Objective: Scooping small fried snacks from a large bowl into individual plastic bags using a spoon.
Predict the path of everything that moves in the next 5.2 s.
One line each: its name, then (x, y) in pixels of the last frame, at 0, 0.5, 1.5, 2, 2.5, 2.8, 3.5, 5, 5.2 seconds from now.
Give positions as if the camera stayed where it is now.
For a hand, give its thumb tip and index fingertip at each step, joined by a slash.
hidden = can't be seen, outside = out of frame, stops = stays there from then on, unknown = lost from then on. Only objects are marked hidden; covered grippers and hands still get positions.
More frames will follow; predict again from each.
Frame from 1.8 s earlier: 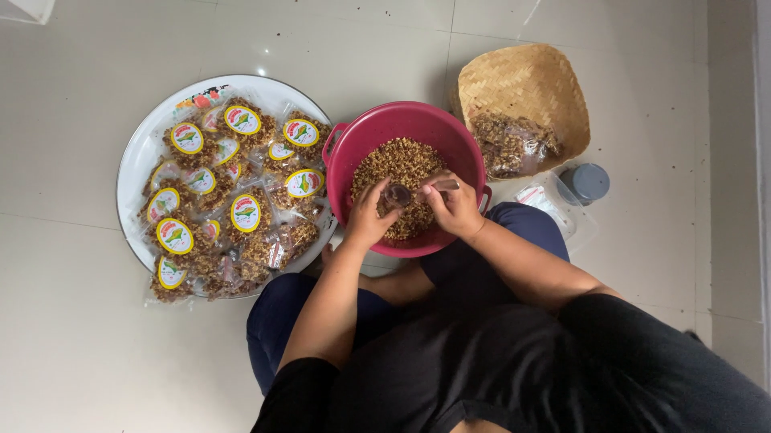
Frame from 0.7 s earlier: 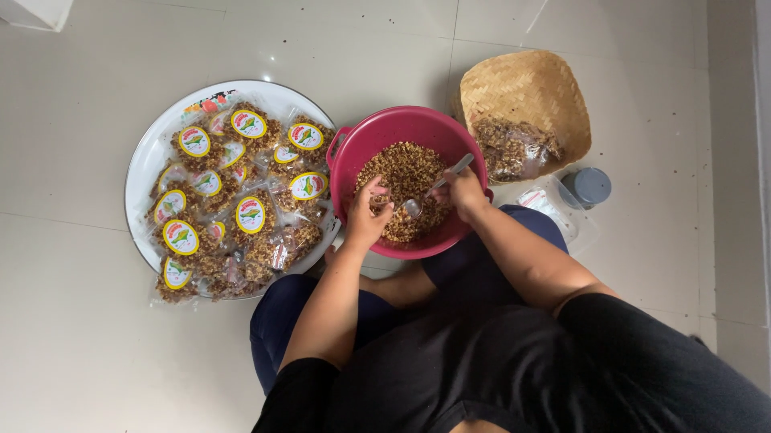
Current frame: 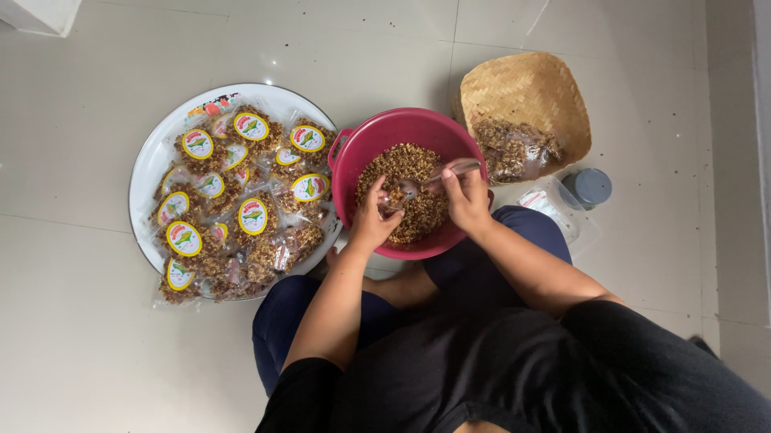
metal spoon: (436, 178) (461, 164) (393, 176) stops
small clear plastic bag: (393, 200) (386, 205) (397, 205) (404, 207) (405, 204) (402, 205) (406, 209) (398, 204) (399, 205)
left hand: (401, 214)/(382, 176) (400, 211)/(380, 174) (408, 216)/(391, 178) (411, 223)/(403, 206) (409, 217)/(407, 206) (409, 213)/(404, 199) (407, 208)/(403, 198) (388, 198)/(382, 186) (407, 214)/(397, 213)
right hand: (446, 171)/(449, 172) (462, 160)/(471, 145) (407, 209)/(409, 205) (411, 201)/(418, 200) (411, 200)/(415, 198) (411, 201)/(413, 196) (412, 205)/(413, 205) (396, 220)/(403, 215) (399, 219)/(404, 216)

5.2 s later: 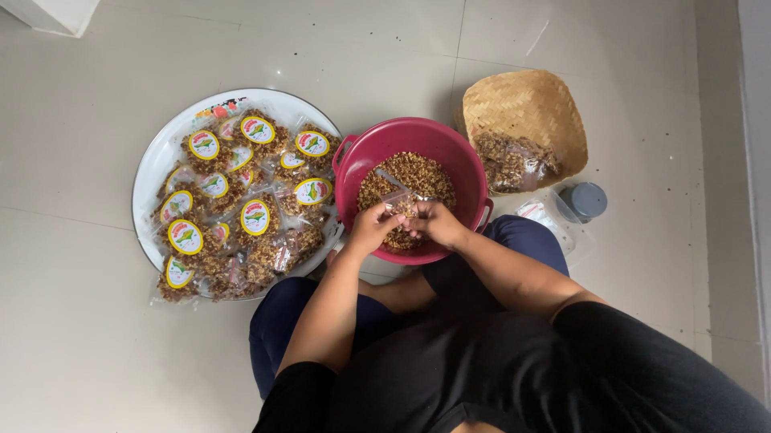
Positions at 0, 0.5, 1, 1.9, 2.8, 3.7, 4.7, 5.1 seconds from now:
small clear plastic bag: (402, 209) (403, 209) (408, 219) (405, 213) (408, 212) (403, 208) (408, 212) (450, 184)
left hand: (410, 219)/(400, 218) (406, 216)/(407, 203) (405, 215)/(405, 207) (410, 220)/(407, 201) (412, 217)/(404, 209) (402, 205)/(401, 213) (406, 223)/(404, 217) (395, 224)/(392, 211)
right hand: (402, 223)/(407, 221) (401, 217)/(405, 219) (405, 210)/(409, 213) (410, 199)/(413, 210) (416, 191)/(412, 212) (401, 215)/(409, 230) (402, 209)/(403, 207) (454, 175)/(452, 174)

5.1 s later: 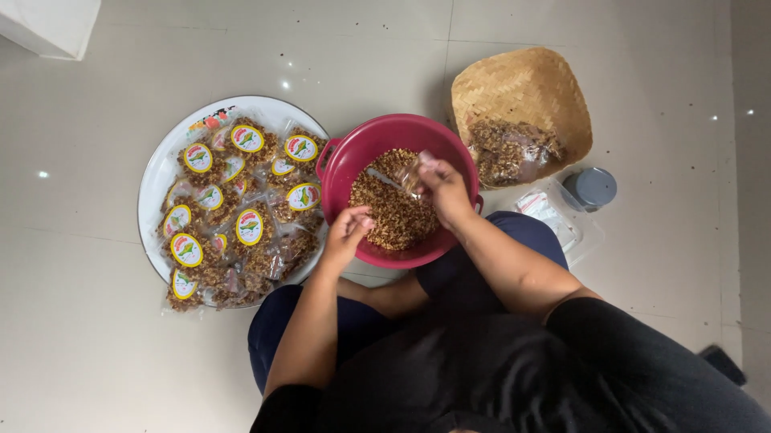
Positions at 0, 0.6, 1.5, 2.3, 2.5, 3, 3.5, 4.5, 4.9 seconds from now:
small clear plastic bag: (418, 177) (541, 158) hidden hidden hidden hidden hidden hidden hidden
red plastic bowl of fried snacks: (400, 190) (400, 190) (400, 190) (400, 190) (400, 190) (400, 190) (400, 190) (401, 173) (409, 181)
woven bamboo basket: (522, 117) (522, 117) (482, 158) (500, 125) (491, 122) (513, 127) stops
left hand: (369, 221)/(367, 208) (251, 313)/(254, 318) (258, 308)/(251, 315) (403, 323)/(374, 321) (401, 336)/(396, 329) (261, 299)/(269, 284) (302, 317)/(300, 280) (378, 245)/(383, 225) (395, 256)/(389, 234)
right hand: (421, 167)/(421, 166) (497, 154)/(502, 137) (448, 186)/(456, 185) (450, 167)/(461, 161) (440, 169)/(453, 162) (558, 181)/(549, 174) (591, 173)/(586, 171) (551, 215)/(551, 208) (573, 175)/(573, 169)

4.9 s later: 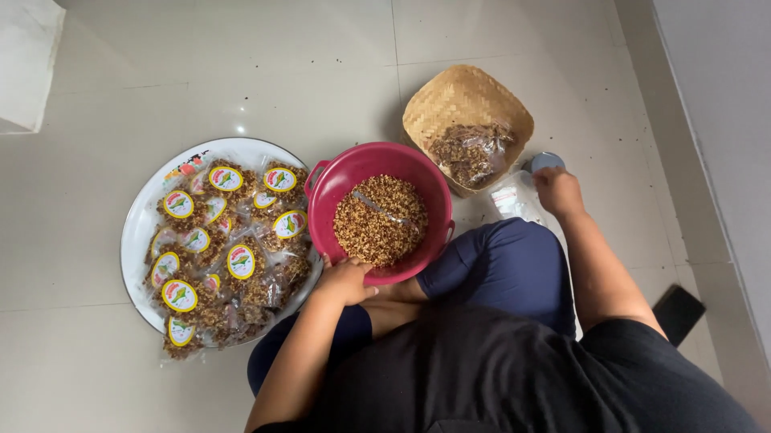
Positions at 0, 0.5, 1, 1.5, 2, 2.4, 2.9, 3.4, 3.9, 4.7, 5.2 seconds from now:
small clear plastic bag: hidden hidden hidden (533, 208) (555, 178) (392, 238) (385, 260) (376, 245) stops
red plastic bowl of fried snacks: (379, 213) (376, 223) (382, 236) stops
left hand: (377, 289)/(369, 267) (375, 287)/(375, 283) (378, 303)/(371, 302) (366, 287)/(365, 275) (371, 279)/(372, 267) (355, 240)/(367, 227) (363, 259)/(366, 255) (357, 251)/(360, 252) (368, 248)/(369, 240) (372, 256)/(366, 255) (370, 258)/(369, 255)
right hand: (535, 181)/(534, 176) (541, 178)/(537, 176) (531, 236)/(526, 223) (535, 212)/(540, 208) (561, 189)/(560, 189) (406, 240)/(406, 239) (398, 256)/(400, 255) (387, 237)/(388, 223) (370, 250)/(370, 245) (374, 249)/(374, 251) (376, 251)/(382, 242)

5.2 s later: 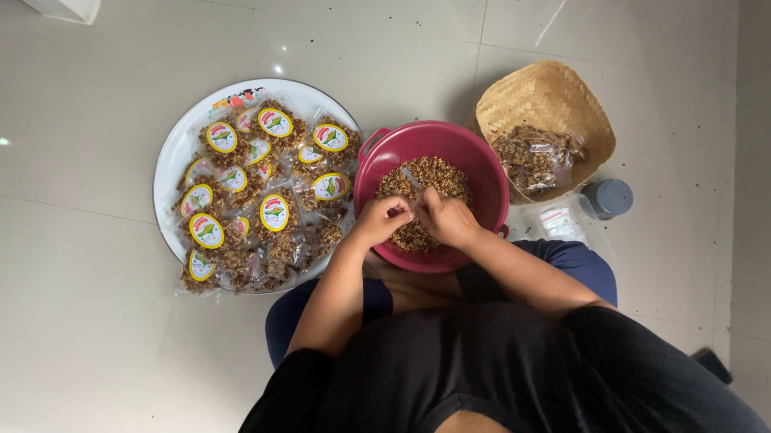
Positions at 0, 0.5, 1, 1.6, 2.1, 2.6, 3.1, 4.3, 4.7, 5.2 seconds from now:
metal spoon: (413, 182) (413, 182) (413, 182) (413, 182) (413, 182) (413, 182) (417, 183) (443, 179) (497, 148) (487, 147)
small clear plastic bag: (416, 210) (409, 211) (413, 208) (419, 211) (419, 215) (398, 195) (401, 194) (406, 187) (404, 191) (409, 194)
left hand: (412, 218)/(411, 215) (399, 214)/(397, 214) (411, 202)/(422, 197) (418, 229)/(416, 198) (431, 231)/(434, 217) (412, 210)/(407, 180) (413, 208)/(407, 180) (418, 201)/(410, 173) (416, 204)/(411, 177) (423, 207)/(412, 179)
right hand: (419, 212)/(428, 204) (415, 224)/(416, 225) (420, 221)/(426, 221) (428, 220)/(432, 221) (432, 225)/(432, 226) (441, 182)/(440, 175) (427, 192)/(433, 194) (444, 169)/(444, 173) (512, 133)/(508, 135) (498, 132)/(498, 132)

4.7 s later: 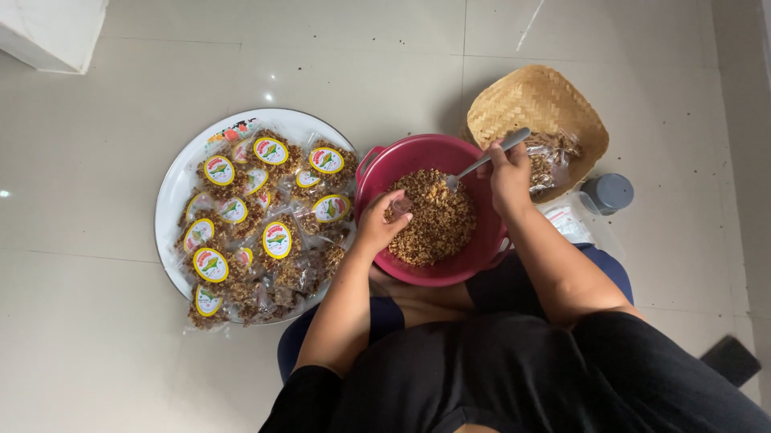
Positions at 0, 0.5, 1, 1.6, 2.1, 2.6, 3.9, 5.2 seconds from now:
metal spoon: (484, 159) (475, 159) (469, 164) (463, 167) (443, 191) (451, 184) (472, 172) (455, 184)
right hand: (497, 143)/(494, 145) (482, 143)/(483, 143) (476, 148)/(477, 147) (472, 155)/(473, 158) (431, 187)/(432, 191) (456, 164)/(456, 164) (480, 154)/(486, 143) (463, 175)/(459, 175)

